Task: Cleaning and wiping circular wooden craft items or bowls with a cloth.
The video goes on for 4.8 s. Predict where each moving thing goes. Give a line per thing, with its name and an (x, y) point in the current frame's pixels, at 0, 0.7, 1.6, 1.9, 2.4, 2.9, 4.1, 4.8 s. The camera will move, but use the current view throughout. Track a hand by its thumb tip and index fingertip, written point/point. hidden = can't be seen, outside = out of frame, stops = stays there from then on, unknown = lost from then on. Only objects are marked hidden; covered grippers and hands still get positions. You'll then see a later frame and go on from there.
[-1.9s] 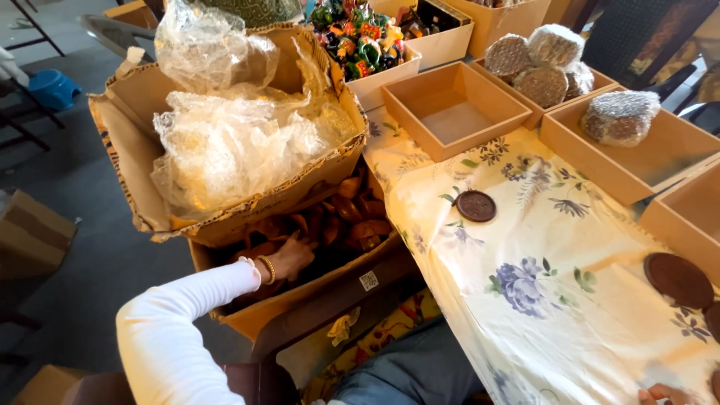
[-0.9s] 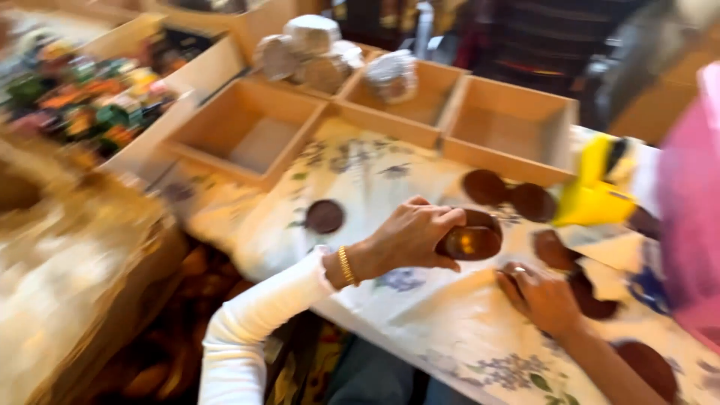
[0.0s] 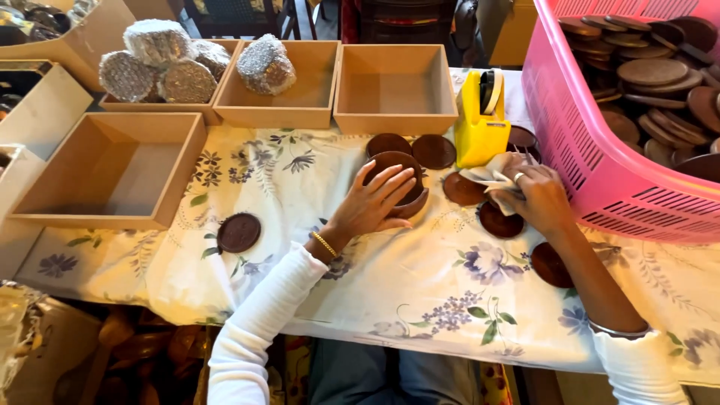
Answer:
round wooden bowl with notched rim: (397, 185) (379, 188) stops
white wiping cloth: (498, 180) (442, 214) (426, 207) (404, 203) (450, 226) (454, 210) (425, 174) (403, 142)
left hand: (413, 226)/(410, 178) (415, 238)/(418, 192) (412, 215)/(414, 189) (417, 239)/(410, 187) (419, 243)/(414, 229) (409, 218)/(400, 204) (354, 154)/(353, 155) (378, 175)/(354, 134)
right hand: (497, 193)/(507, 176) (470, 204)/(468, 199) (440, 225)/(454, 196) (433, 263)/(436, 244) (480, 205)/(481, 193) (498, 189)/(503, 183) (507, 173)/(507, 170) (452, 211)/(483, 179)

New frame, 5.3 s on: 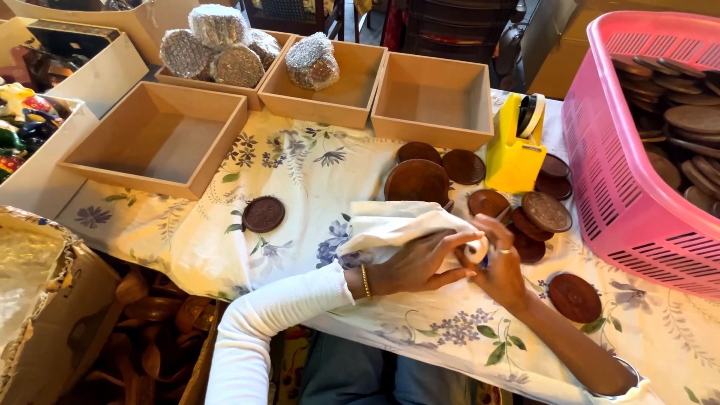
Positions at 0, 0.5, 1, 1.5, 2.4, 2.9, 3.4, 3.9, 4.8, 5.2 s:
white wiping cloth: (403, 226) (462, 226) (491, 223) (472, 193) (398, 229) (450, 223) (477, 206) (452, 226) (432, 234) (431, 227)
left hand: (469, 274)/(474, 230) (432, 234)/(429, 187) (434, 254)/(450, 201) (424, 220)/(440, 212) (449, 281)/(465, 282) (454, 258)/(470, 229) (418, 205)/(419, 195) (414, 223)/(418, 219) (412, 238)/(433, 224) (418, 217)/(430, 210)
right hand: (459, 254)/(485, 219) (521, 219)/(514, 204) (560, 200)/(550, 206) (505, 210)/(511, 194) (468, 271)/(461, 237) (495, 232)/(496, 224) (541, 209)/(540, 199) (484, 229)/(501, 236) (471, 262)/(467, 251) (465, 260)/(461, 254)

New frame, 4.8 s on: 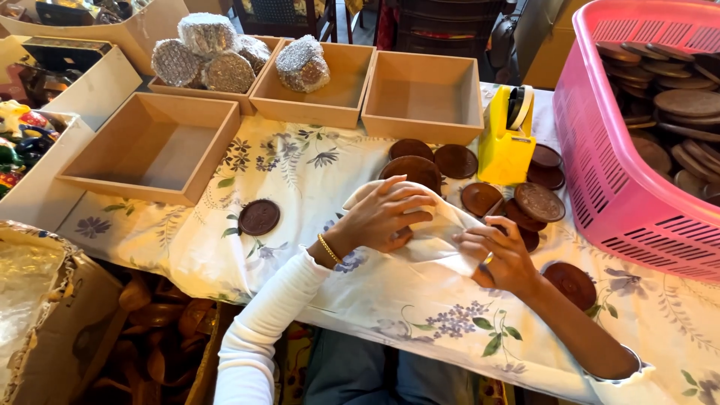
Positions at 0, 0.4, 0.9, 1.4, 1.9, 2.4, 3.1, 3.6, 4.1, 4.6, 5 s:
white wiping cloth: (428, 228) (426, 222) (392, 237) (383, 227) (388, 237) (384, 226) (408, 215) (448, 213) (482, 182) (482, 168) (486, 178)
left hand: (408, 233)/(429, 219) (414, 212)/(425, 205) (389, 202)/(404, 181) (403, 210)/(416, 193) (436, 244)/(441, 232) (429, 214)/(430, 203) (464, 218)/(476, 208) (446, 201)/(457, 188) (408, 169)/(421, 147) (390, 154)/(399, 139) (411, 168)/(413, 161)
right hand: (467, 255)/(463, 244) (460, 253)/(457, 247) (457, 254)/(468, 251) (443, 263)/(435, 257) (440, 267)/(442, 253) (447, 259)/(447, 245) (477, 227)/(493, 193) (510, 205)/(516, 201) (557, 182)/(569, 182) stops

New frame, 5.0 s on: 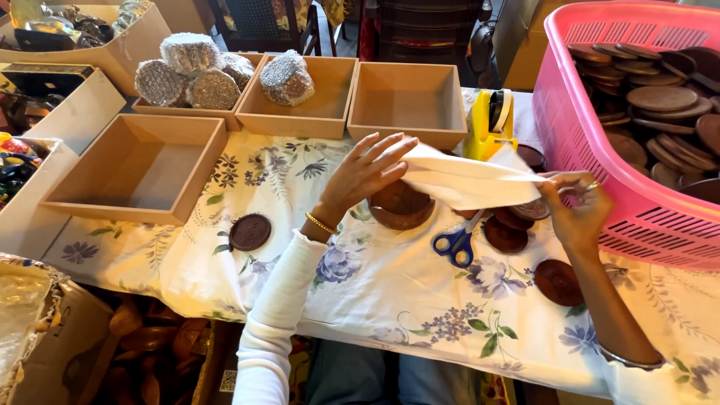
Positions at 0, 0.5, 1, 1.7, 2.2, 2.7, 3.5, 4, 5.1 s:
white wiping cloth: (470, 180) (477, 178) (462, 173) (471, 198) (464, 206) (465, 200) (479, 218) (453, 205) (426, 192)
left hand: (397, 173)/(399, 167) (397, 177)/(387, 162) (374, 143)/(374, 131) (387, 150)/(385, 154) (417, 173)/(415, 165) (479, 270)/(486, 210) (461, 227)/(440, 165) (451, 212)/(451, 198) (411, 189)/(411, 159)
right hand: (542, 181)/(555, 181) (562, 179)/(554, 179) (518, 197)/(537, 184) (552, 187)/(551, 184) (495, 200)/(508, 191) (473, 227)/(488, 198) (515, 203)/(511, 192) (484, 217)/(517, 182) (440, 170)/(442, 160)

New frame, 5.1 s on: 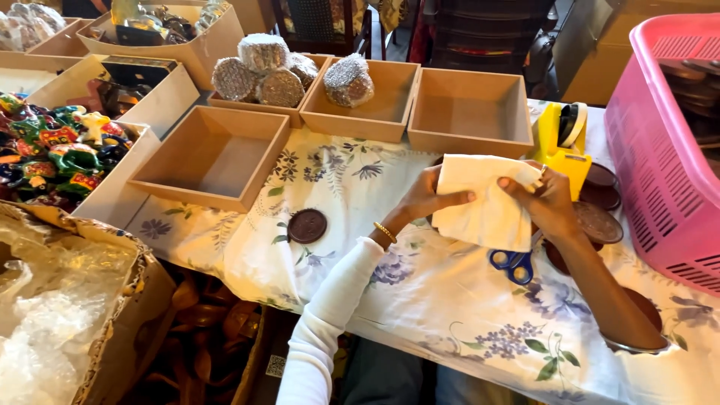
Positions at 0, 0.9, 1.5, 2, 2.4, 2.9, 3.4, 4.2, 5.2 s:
round wooden bowl with notched rim: (452, 208) (452, 208) (452, 208) (452, 208) (452, 208) (453, 199) (467, 200) (445, 188) (444, 202)
white wiping cloth: (485, 202) (485, 195) (476, 189) (480, 197) (486, 195) (469, 165) (443, 191) (471, 180) (465, 183)
left hand: (471, 198)/(471, 168) (455, 188)/(462, 177) (454, 184)/(446, 153) (466, 191)/(466, 170) (469, 192)/(476, 168) (462, 236)/(451, 159) (443, 222)/(444, 173) (448, 205)/(435, 149) (448, 186)/(448, 176)
right hand: (503, 182)/(505, 171) (502, 196)/(502, 184) (522, 193)/(508, 175) (462, 217)/(479, 188) (488, 199)/(506, 175) (480, 188)/(481, 171) (431, 214)/(452, 194) (456, 193)/(459, 183) (466, 188)/(467, 177)

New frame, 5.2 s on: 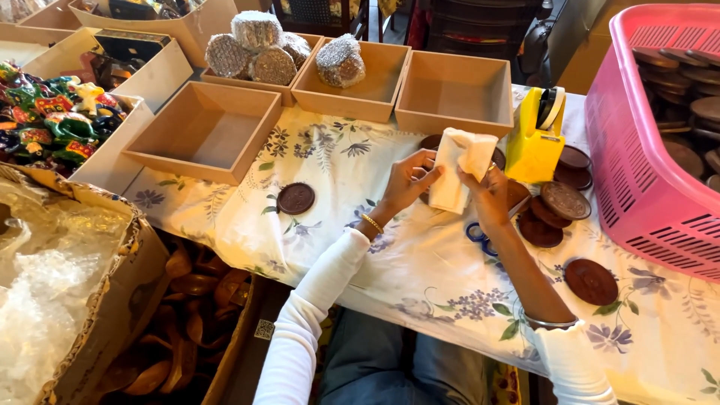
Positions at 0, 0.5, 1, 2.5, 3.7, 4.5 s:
round wooden bowl with notched rim: (433, 186) (433, 186) (433, 186) (440, 178) (420, 174) (426, 158)
white wiping cloth: (460, 168) (449, 181) (445, 171) (416, 185) (435, 190) (419, 184)
left hand: (443, 170)/(444, 160) (428, 157)/(440, 152) (436, 171)/(435, 155) (410, 157)/(408, 159) (403, 172)/(408, 141) (414, 158)/(415, 150)
right hand: (461, 172)/(463, 161) (463, 187)/(451, 186) (476, 164)/(485, 146) (412, 204)/(422, 183) (443, 193)/(434, 183) (426, 195)/(422, 171)

